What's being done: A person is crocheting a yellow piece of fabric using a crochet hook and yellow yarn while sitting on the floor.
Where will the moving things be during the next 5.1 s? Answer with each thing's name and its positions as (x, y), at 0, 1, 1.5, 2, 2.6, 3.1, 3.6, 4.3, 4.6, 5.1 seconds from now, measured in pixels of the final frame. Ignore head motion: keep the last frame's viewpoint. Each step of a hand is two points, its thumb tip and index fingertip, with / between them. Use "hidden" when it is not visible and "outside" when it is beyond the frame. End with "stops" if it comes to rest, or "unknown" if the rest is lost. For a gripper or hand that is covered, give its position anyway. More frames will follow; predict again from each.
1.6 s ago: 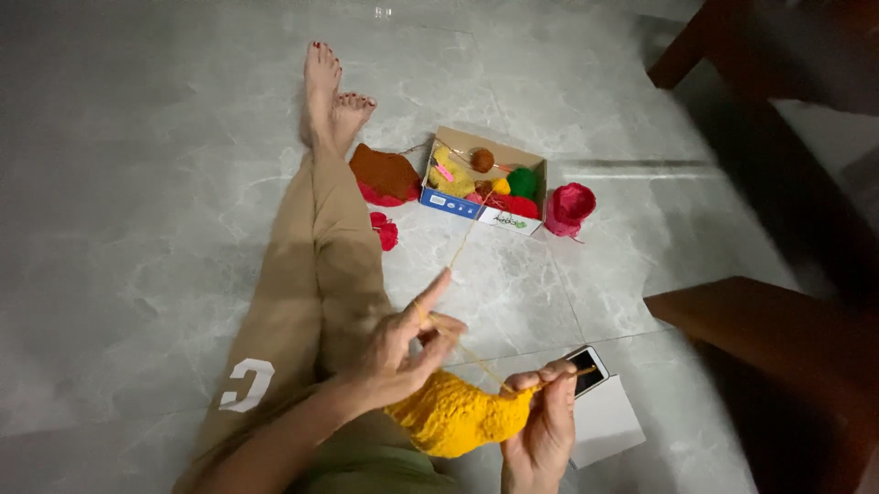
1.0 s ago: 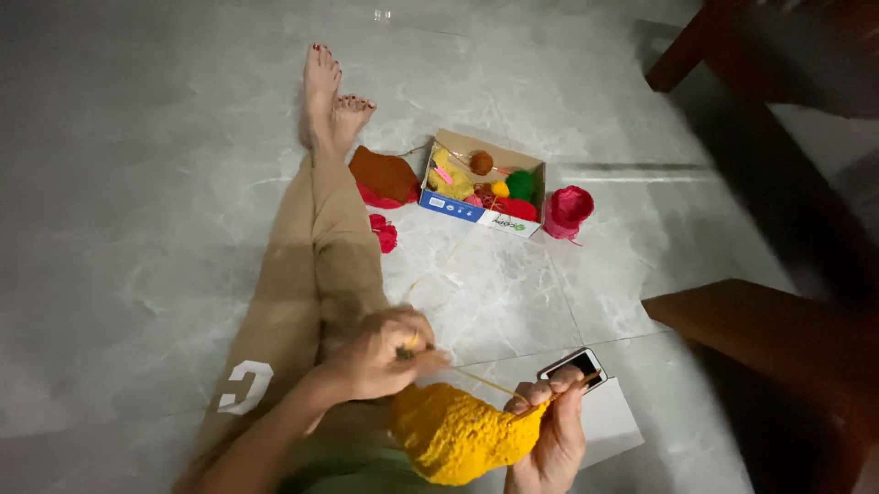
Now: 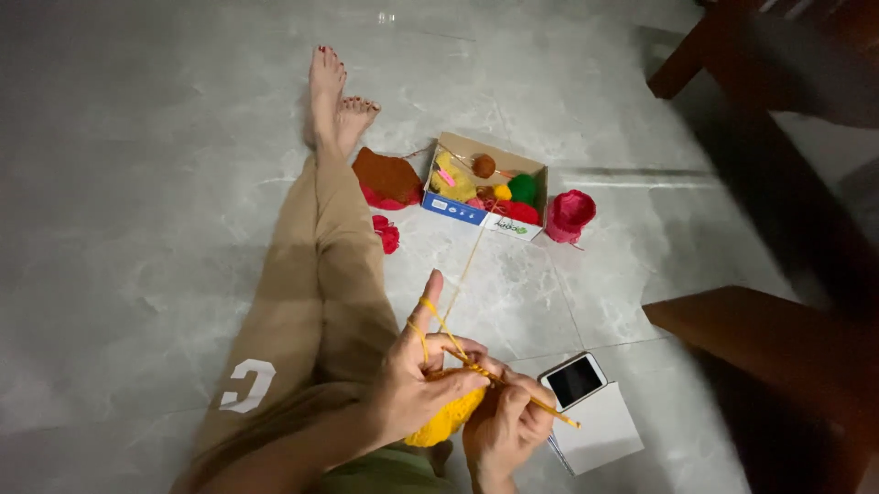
yellow crocheted piece: (445, 416) (460, 403) (446, 421) (431, 423) (459, 413) (447, 413) (425, 421) (441, 398) (440, 409) (435, 414)
gold crochet hook: (527, 398) (512, 391) (509, 384) (538, 394) (523, 399) (535, 374) (522, 372) (504, 398) (496, 395) (521, 376)
left hand: (478, 383)/(435, 280) (471, 385)/(448, 292) (466, 393)/(457, 288) (450, 392)/(473, 298) (474, 398)/(470, 299) (465, 395)/(489, 335) (445, 395)/(456, 391) (449, 386)/(475, 335) (457, 383)/(475, 317) (451, 396)/(462, 349)
right hand: (517, 390)/(513, 384) (496, 381)/(487, 378) (516, 394)/(512, 380) (551, 398)/(543, 388) (512, 389)/(513, 386) (545, 380)/(544, 372) (543, 366)/(530, 364) (491, 406)/(475, 399) (496, 400)/(496, 389) (539, 374)/(519, 371)

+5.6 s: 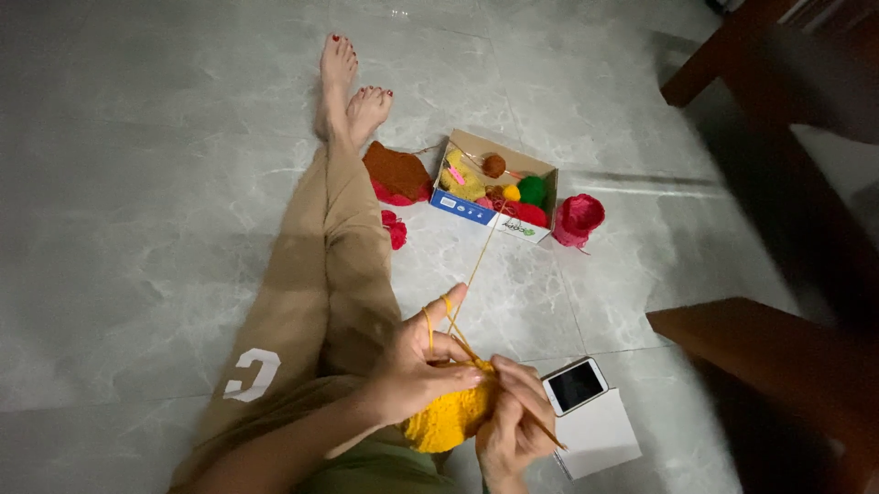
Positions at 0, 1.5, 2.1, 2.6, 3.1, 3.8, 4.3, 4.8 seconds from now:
yellow crocheted piece: (449, 414) (455, 410) (441, 412) (431, 409) (421, 412) (458, 402) (456, 417) (471, 449)
gold crochet hook: (514, 398) (527, 406) (504, 389) (532, 413) (543, 401) (519, 380) (529, 372) (559, 404)
left hand: (475, 383)/(463, 289) (478, 386)/(479, 302) (466, 382)/(483, 307) (453, 374)/(483, 313) (445, 383)/(480, 342) (473, 391)/(489, 331) (457, 405)/(482, 379) (414, 370)/(402, 387)
right hand: (506, 390)/(507, 384) (520, 398)/(522, 388) (498, 393)/(496, 382) (530, 419)/(530, 405) (563, 413)/(551, 397) (545, 377)/(535, 373) (537, 370)/(538, 364) (574, 405)/(566, 403)

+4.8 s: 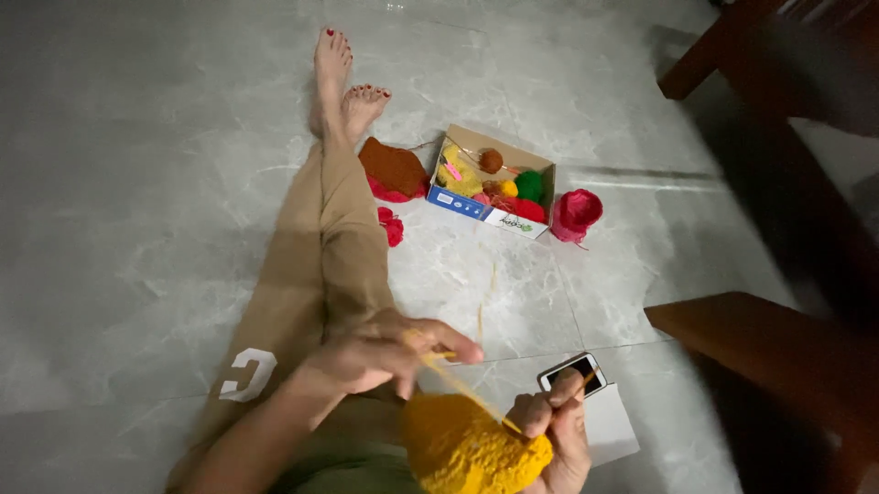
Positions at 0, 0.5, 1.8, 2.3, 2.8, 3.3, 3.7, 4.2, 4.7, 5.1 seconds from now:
yellow crocheted piece: (470, 449) (460, 423) (457, 423) (444, 427) (449, 428) (454, 418) (441, 412) (438, 408) (436, 403) (435, 417)
gold crochet hook: (558, 403) (549, 390) (538, 383) (539, 373) (525, 382) (538, 394) (538, 370) (553, 379) (531, 413) (495, 402)
left hand: (413, 370)/(401, 388) (471, 412)/(470, 282) (482, 398)/(475, 292) (474, 387)/(479, 297) (476, 392)/(471, 291) (475, 405)/(485, 305) (461, 395)/(478, 306) (459, 384)/(478, 311) (447, 381)/(471, 319) (469, 392)/(470, 288)
right hand: (573, 405)/(565, 403) (557, 391)/(555, 384) (539, 383)/(543, 377) (560, 373)/(549, 365) (519, 378)/(517, 376) (536, 399)/(535, 394) (556, 368)/(542, 363) (557, 375)/(543, 369) (512, 397)/(513, 396) (490, 397)/(487, 388)

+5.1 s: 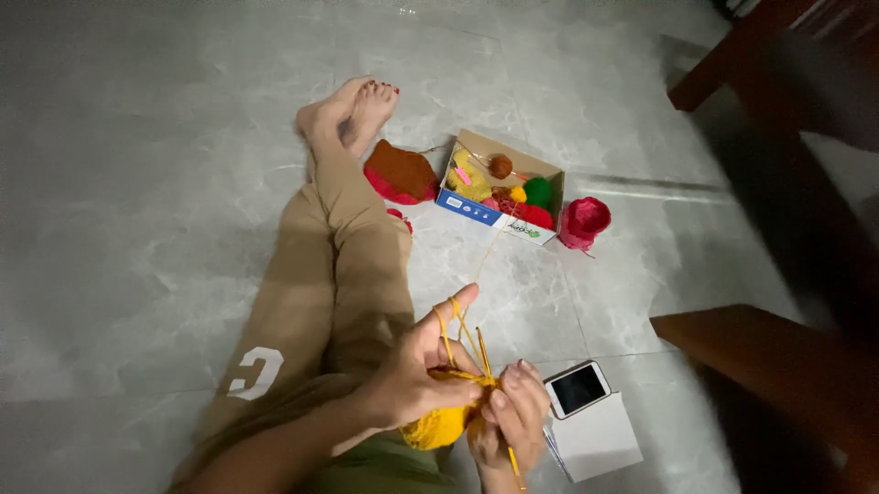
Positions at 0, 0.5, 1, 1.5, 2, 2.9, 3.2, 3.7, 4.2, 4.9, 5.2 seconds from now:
yellow crocheted piece: (439, 421) (442, 408) (450, 410) (450, 424) (458, 428) (430, 432) (460, 423) (464, 414) (459, 419) (447, 425) (452, 413)
gold crochet hook: (500, 408) (560, 420) (509, 396) (542, 418) (523, 409) (547, 387) (538, 395) (522, 386) (534, 377) (498, 411) (551, 437)
left hand: (473, 397)/(477, 293) (461, 379)/(481, 322) (472, 387)/(469, 292) (473, 404)/(476, 292) (485, 405)/(482, 300) (453, 411)/(497, 350) (479, 408)/(496, 323) (479, 408)/(487, 303) (466, 394)/(494, 337) (478, 401)/(489, 311) (467, 388)/(488, 335)
right hand: (495, 403)/(492, 393) (568, 423)/(554, 409) (493, 389)/(497, 377) (535, 414)/(529, 402) (512, 401)/(515, 394) (566, 381)/(558, 375) (535, 394)/(530, 387) (527, 391)/(526, 384) (559, 374)/(542, 373) (493, 400)/(496, 393) (540, 433)/(538, 415)

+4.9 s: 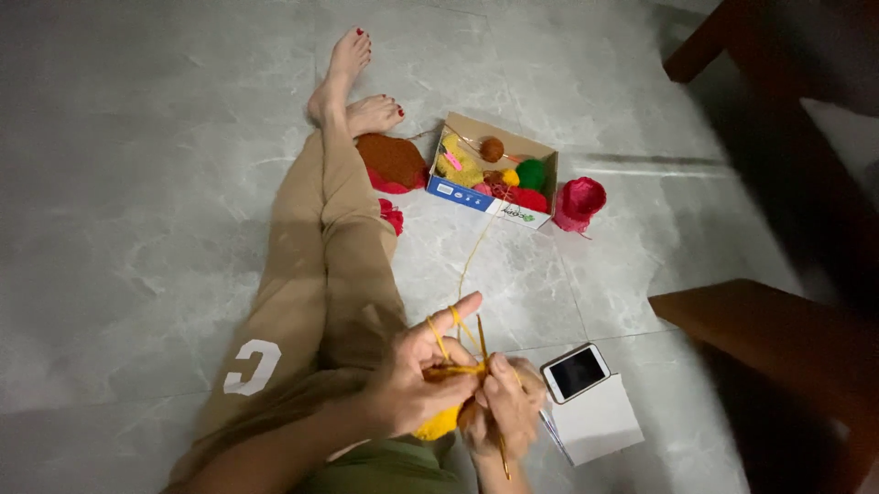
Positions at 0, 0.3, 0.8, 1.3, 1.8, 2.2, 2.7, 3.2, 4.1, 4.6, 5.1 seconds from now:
yellow crocheted piece: (442, 414) (447, 402) (450, 402) (444, 407) (454, 407) (436, 416) (437, 419) (441, 418) (438, 422) (438, 413) (469, 402)
gold crochet hook: (493, 398) (548, 422) (518, 381) (522, 393) (527, 385) (496, 385) (532, 402) (546, 399) (543, 394) (540, 385) (540, 372)
left hand: (472, 389)/(482, 298) (462, 376)/(482, 322) (473, 383)/(484, 308) (466, 385)/(468, 274) (475, 393)/(479, 289) (474, 382)/(465, 280) (462, 398)/(480, 295) (467, 400)/(479, 289) (464, 401)/(479, 287) (462, 392)/(482, 296) (468, 380)/(477, 286)
right hand: (488, 387)/(490, 381) (536, 419)/(534, 400) (520, 380)/(515, 376) (519, 387)/(515, 379) (528, 388)/(524, 377) (486, 378)/(487, 366) (518, 396)/(513, 384) (539, 398)/(534, 390) (558, 407)/(541, 388) (558, 386)/(545, 379) (549, 373)/(544, 365)

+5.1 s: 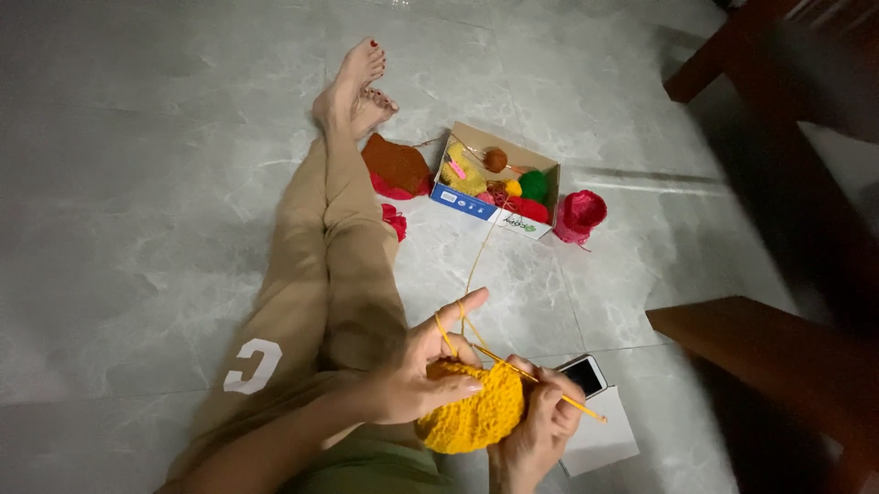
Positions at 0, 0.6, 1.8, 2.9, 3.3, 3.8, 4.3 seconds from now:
yellow crocheted piece: (470, 410) (448, 431) (458, 420) (450, 411) (439, 409) (425, 410) (429, 411)
gold crochet hook: (540, 383) (544, 385) (521, 387) (537, 381) (548, 381) (559, 387) (560, 392)
left hand: (470, 388)/(481, 295) (476, 404)/(482, 291) (483, 400)/(482, 292) (478, 390)/(491, 323) (461, 394)/(490, 336) (458, 382)/(479, 337) (458, 389)/(468, 369)
right hand: (549, 384)/(543, 376) (561, 384)/(552, 377) (521, 391)/(521, 382) (561, 393)/(553, 377) (571, 379)/(552, 369) (569, 386)/(554, 377) (572, 394)/(555, 382)

